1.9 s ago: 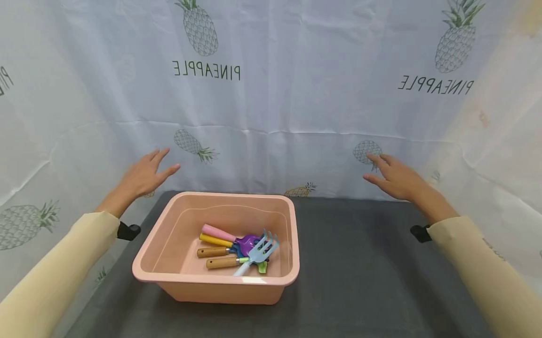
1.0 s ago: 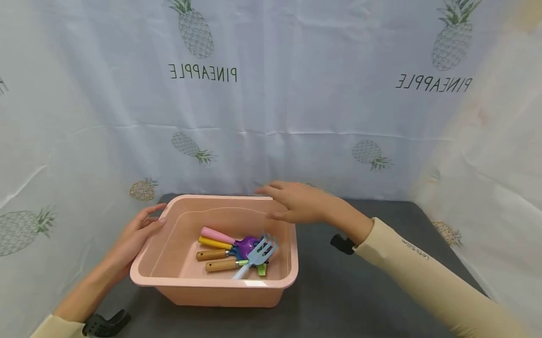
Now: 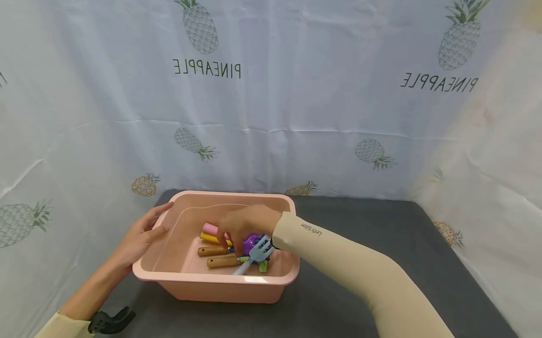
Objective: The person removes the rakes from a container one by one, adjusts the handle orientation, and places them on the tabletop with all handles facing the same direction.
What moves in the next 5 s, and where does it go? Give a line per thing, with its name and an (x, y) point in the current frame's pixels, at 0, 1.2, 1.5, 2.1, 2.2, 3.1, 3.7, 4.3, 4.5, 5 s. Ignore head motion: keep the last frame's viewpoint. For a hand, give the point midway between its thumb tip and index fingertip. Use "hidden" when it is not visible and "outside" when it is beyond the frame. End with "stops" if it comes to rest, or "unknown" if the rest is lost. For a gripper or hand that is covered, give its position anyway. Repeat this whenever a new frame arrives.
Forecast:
light blue hand rake: (250, 261) (245, 263) (237, 260) (235, 245) (234, 243) (233, 219) (267, 197) (315, 194) (328, 197) (341, 209)
left hand: (166, 215) (166, 214) (167, 214) (166, 214) (167, 214) (167, 215) (167, 215) (167, 215) (167, 212) (165, 203)
right hand: (229, 257) (242, 271) (236, 266) (229, 250) (227, 248) (221, 222) (246, 193) (296, 188) (309, 191) (324, 202)

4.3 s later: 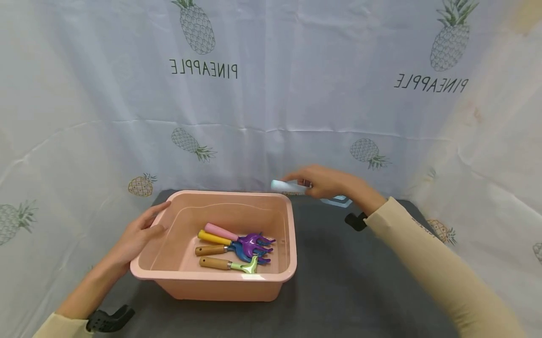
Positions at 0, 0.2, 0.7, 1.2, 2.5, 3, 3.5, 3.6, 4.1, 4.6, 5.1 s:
light blue hand rake: (312, 192) (324, 196) (336, 207) (337, 219) (334, 231) stops
left hand: (165, 214) (164, 211) (162, 203) stops
right hand: (293, 186) (306, 190) (320, 201) (324, 214) (319, 227) (317, 210) (300, 192) (292, 191) (236, 197) (213, 214) (211, 227)

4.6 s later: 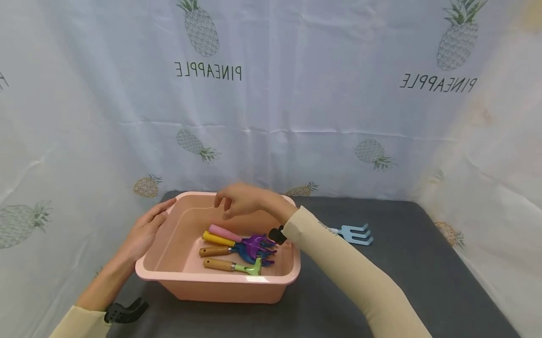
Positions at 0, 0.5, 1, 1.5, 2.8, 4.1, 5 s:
purple rake with pink handle: (243, 239) (243, 239) (243, 239) (243, 239) (240, 239) (228, 230) (237, 207)
right hand: (217, 215) (215, 228) (210, 232) (210, 238) (204, 234) (196, 226) (209, 205)

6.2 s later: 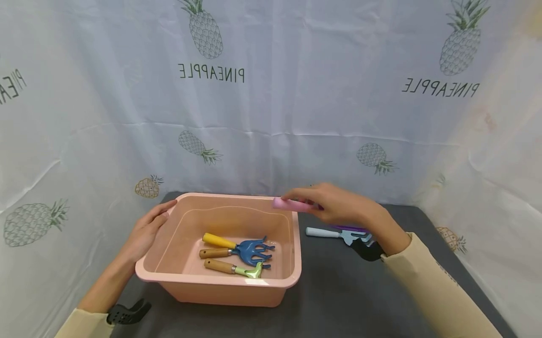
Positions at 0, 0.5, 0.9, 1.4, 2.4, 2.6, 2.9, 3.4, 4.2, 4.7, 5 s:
purple rake with pink handle: (327, 216) (354, 229) (358, 246) (353, 259) stops
right hand: (292, 209) (328, 220) (336, 237) (333, 254) (328, 259) (328, 260) (327, 256) (327, 230) (275, 199) (230, 202) (215, 213)

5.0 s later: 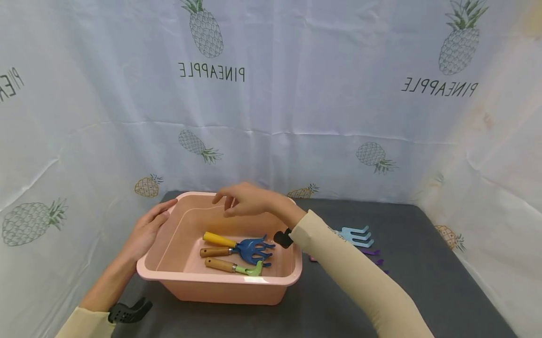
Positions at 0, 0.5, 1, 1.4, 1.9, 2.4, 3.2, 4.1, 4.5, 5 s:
blue rake with yellow handle: (238, 245) (238, 245) (238, 245) (238, 245) (238, 245) (237, 247) (235, 241) (232, 232) (236, 224) (243, 214)
right hand: (216, 212) (212, 222) (207, 231) (203, 232) (204, 240) (208, 243) (206, 240) (203, 230) (208, 221) (211, 209)

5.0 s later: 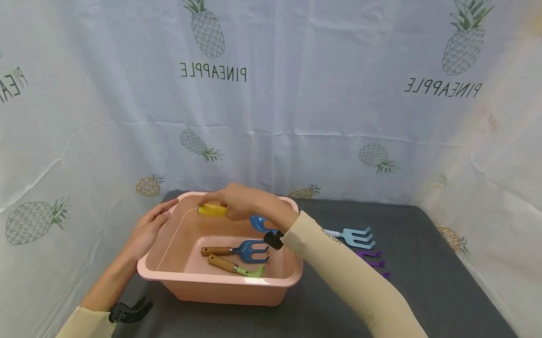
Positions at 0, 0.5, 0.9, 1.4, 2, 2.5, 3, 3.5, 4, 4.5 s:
blue rake with yellow handle: (244, 215) (266, 208) (292, 211) (326, 217) (363, 235) (370, 264) (365, 287) (360, 295) stops
right hand: (212, 209) (232, 202) (252, 206) (287, 210) (328, 223) (341, 254) (337, 279) (334, 293) stops

